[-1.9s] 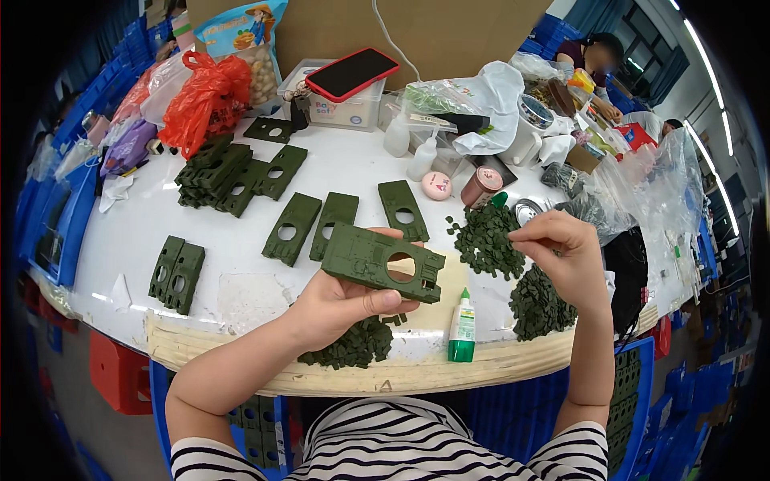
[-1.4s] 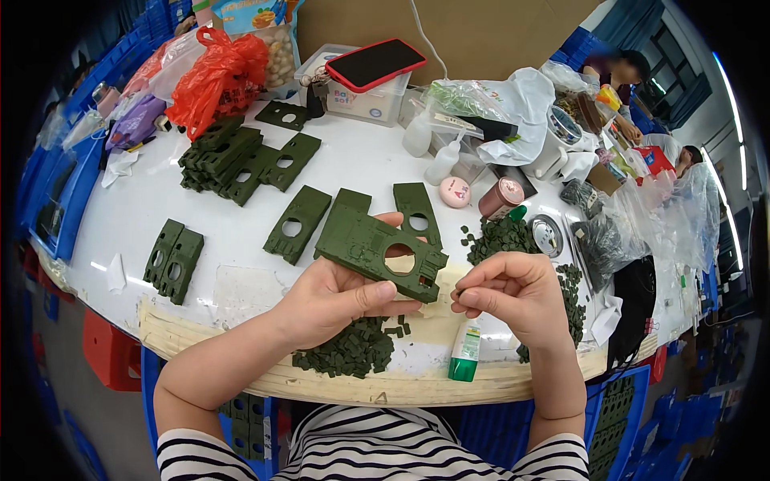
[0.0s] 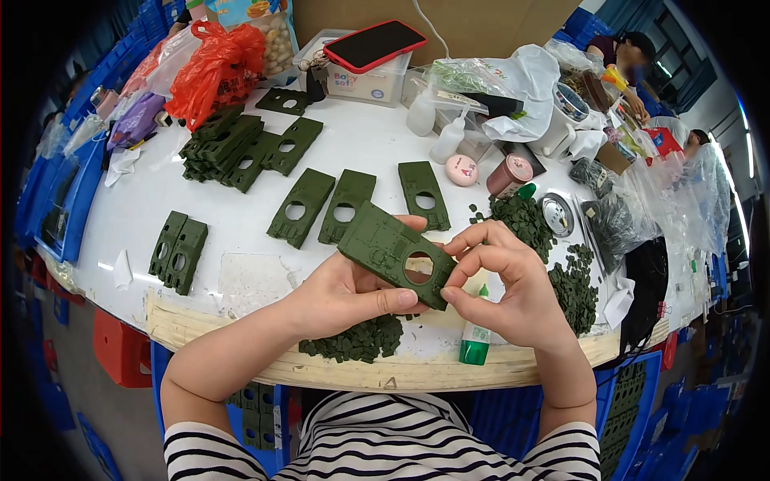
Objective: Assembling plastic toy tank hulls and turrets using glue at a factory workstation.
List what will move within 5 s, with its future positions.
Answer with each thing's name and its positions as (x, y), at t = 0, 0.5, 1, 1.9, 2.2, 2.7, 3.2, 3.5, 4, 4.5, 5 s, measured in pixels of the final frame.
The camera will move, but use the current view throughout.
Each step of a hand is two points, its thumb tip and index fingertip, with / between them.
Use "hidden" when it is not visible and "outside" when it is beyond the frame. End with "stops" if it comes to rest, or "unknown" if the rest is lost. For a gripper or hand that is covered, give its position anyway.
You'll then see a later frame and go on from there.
green plastic tank hull: (398, 255) (396, 246) (394, 237) (414, 254) (414, 253) (418, 257) (419, 257) (433, 299) (428, 273) (243, 208) (251, 224)
right hand: (450, 297)/(460, 289) (448, 295)/(459, 287) (473, 263)/(471, 257) (439, 328)/(440, 293) (430, 334)/(432, 313) (436, 325)/(413, 322) (434, 340)/(419, 315) (478, 258)/(475, 213) (480, 241)/(469, 231) (485, 246)/(477, 230) (483, 247)/(476, 236)

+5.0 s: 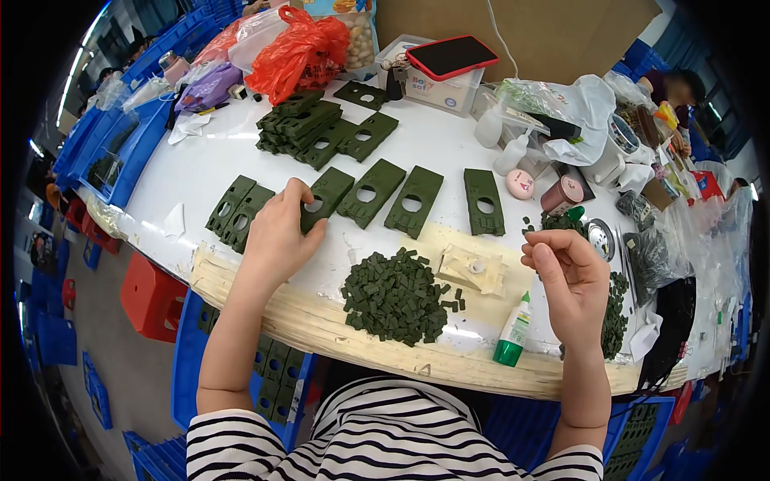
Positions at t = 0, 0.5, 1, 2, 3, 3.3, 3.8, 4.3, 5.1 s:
green plastic tank hull: (247, 216) (253, 214) (255, 201) (478, 246) (480, 263) (481, 263) (481, 264) (482, 265) (463, 200)
small green plastic hatch piece: hidden hidden hidden (534, 240) (503, 256) (503, 255) (503, 255) hidden hidden
left hand: (319, 224)/(304, 202) (254, 237)/(241, 221) (254, 227)/(242, 216) (448, 280)/(472, 223) (457, 297)/(478, 244) (457, 297)/(477, 244) (458, 295)/(479, 246) (459, 297)/(482, 244) (445, 231)/(449, 174)
right hand: (534, 250)/(529, 241) (552, 267)/(556, 261) (548, 274)/(552, 266) (540, 248)/(536, 241) (505, 264)/(507, 262) (504, 264)/(508, 262) (504, 265)/(512, 262) (506, 264)/(517, 264) (490, 303)/(493, 297)

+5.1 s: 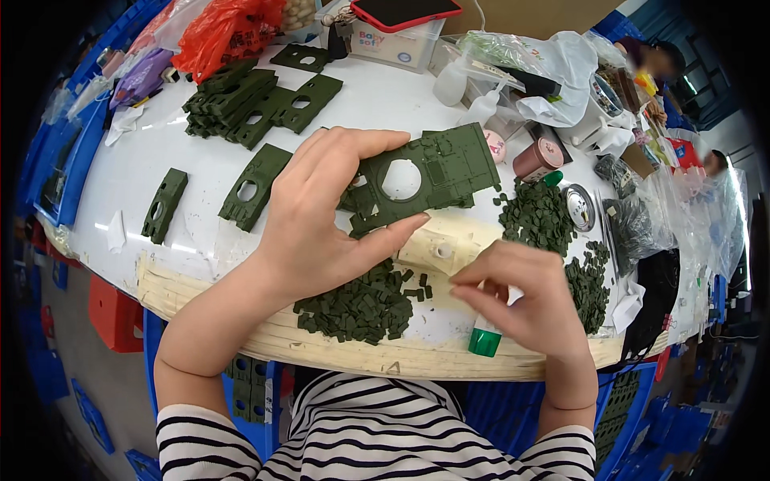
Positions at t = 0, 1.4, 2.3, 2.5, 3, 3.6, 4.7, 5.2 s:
green plastic tank hull: (421, 177) (458, 263) (459, 277) stops
small green plastic hatch piece: hidden (532, 230) (440, 273) (438, 272) (437, 274) (435, 274) hidden hidden
left hand: (402, 212)/(401, 141) (437, 307)/(453, 219) (439, 315)/(463, 238) (440, 315)/(465, 236) (439, 316)/(463, 236) (434, 311)/(456, 234) (438, 308)/(459, 227) (440, 307)/(457, 230)
right hand: (462, 292)/(465, 286) (530, 243)/(534, 229) (450, 285)/(455, 276) (445, 283)/(451, 275) (446, 284)/(452, 277) (442, 285)/(456, 277) (446, 284)/(450, 273) (444, 284)/(446, 270)

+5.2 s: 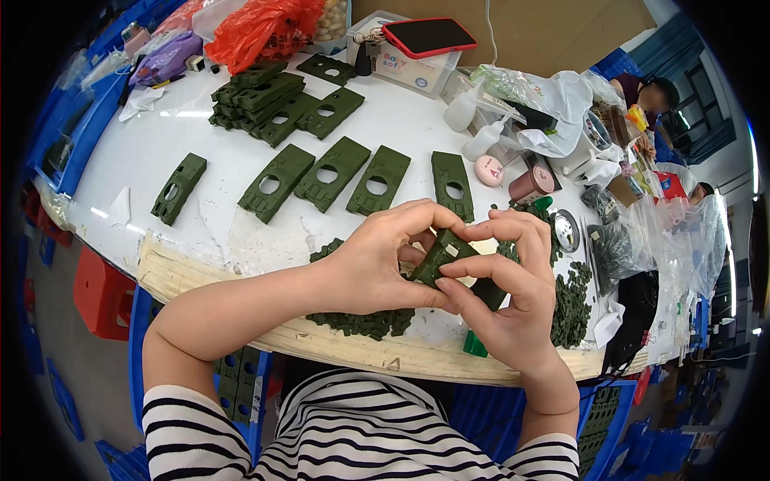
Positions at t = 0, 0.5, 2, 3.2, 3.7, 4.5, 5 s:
green plastic tank hull: (461, 277) (465, 306) (424, 218) (427, 220) (428, 219) (428, 228) (427, 229)
small green plastic hatch piece: hidden hidden hidden (565, 286) (503, 254) (473, 268) (470, 266)
left hand: (445, 305)/(465, 237) (441, 326)/(480, 227) (449, 265)/(459, 175) (448, 267)/(465, 200) (455, 270)/(468, 207) (449, 280)/(466, 215) (449, 282)/(465, 216)
right hand: (451, 283)/(456, 268) (506, 258)/(507, 237) (454, 282)/(486, 218) (570, 293)/(570, 286) (510, 262)/(517, 252) (480, 276)/(486, 268) (478, 275)/(483, 267)

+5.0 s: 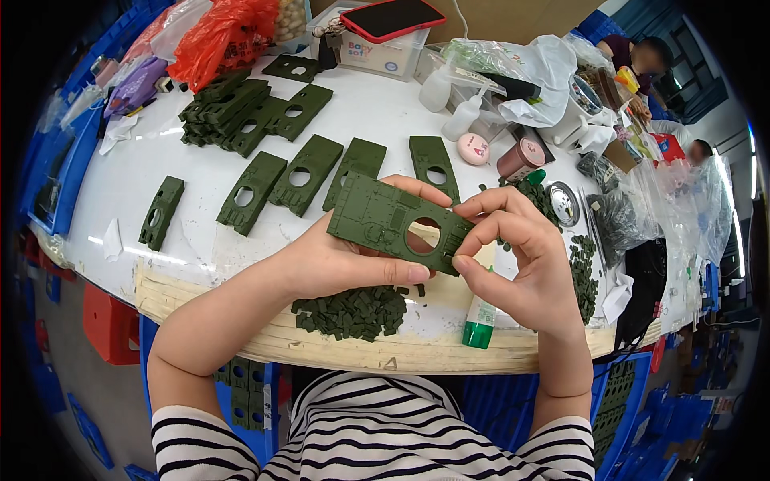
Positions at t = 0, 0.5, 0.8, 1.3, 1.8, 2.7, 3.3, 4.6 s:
green plastic tank hull: (401, 224) (399, 224) (400, 224) (393, 210) (390, 208) (400, 177) (397, 181) (414, 189)
left hand: (430, 279)/(443, 203) (427, 278)/(445, 203) (427, 277)/(444, 202) (421, 261)/(434, 187) (418, 258)/(431, 182) (410, 215)/(416, 133) (415, 227)/(407, 133) (390, 172)/(390, 132)
right hand: (463, 266)/(468, 256) (461, 265)/(470, 253) (461, 267)/(471, 255) (463, 262)/(471, 240) (458, 263)/(457, 239) (449, 250)/(479, 215) (457, 241)/(460, 228) (441, 245)/(456, 208)

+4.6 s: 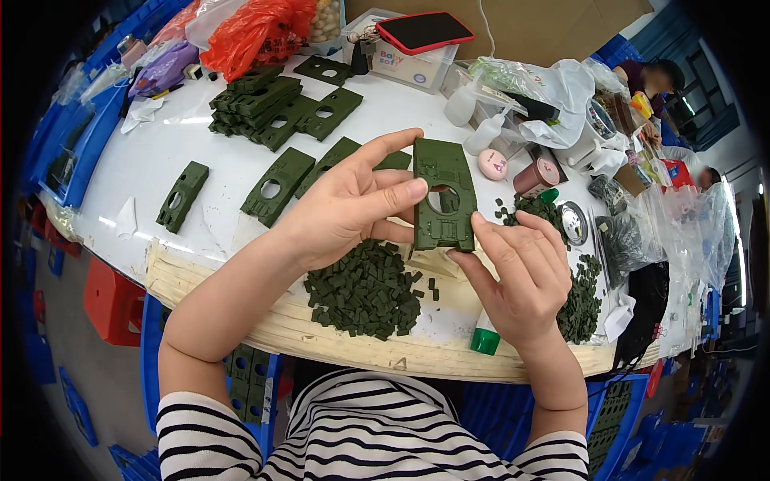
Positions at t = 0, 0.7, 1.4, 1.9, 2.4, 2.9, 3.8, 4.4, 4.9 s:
green plastic tank hull: (443, 196) (399, 224) (223, 187) (241, 184) stops
green plastic tank hull: (182, 196) (182, 196) (182, 196) (182, 196) (181, 187) (467, 189) (449, 215) (453, 224) (456, 232)
left hand: (421, 178)/(419, 142) (417, 243)/(425, 171) (231, 182)/(219, 142) (251, 171)/(239, 144) (189, 203)/(163, 170) (434, 214)/(455, 152) (420, 246)/(444, 187) (424, 254)/(451, 194) (426, 261)/(457, 202)
right hand: (460, 251)/(478, 217) (400, 313)/(405, 285) (445, 289)/(457, 269) (456, 278)/(470, 263) (535, 233)/(545, 225) (539, 225)/(542, 219) (535, 224)/(536, 223) (542, 218)/(542, 206) (527, 228)/(529, 206)

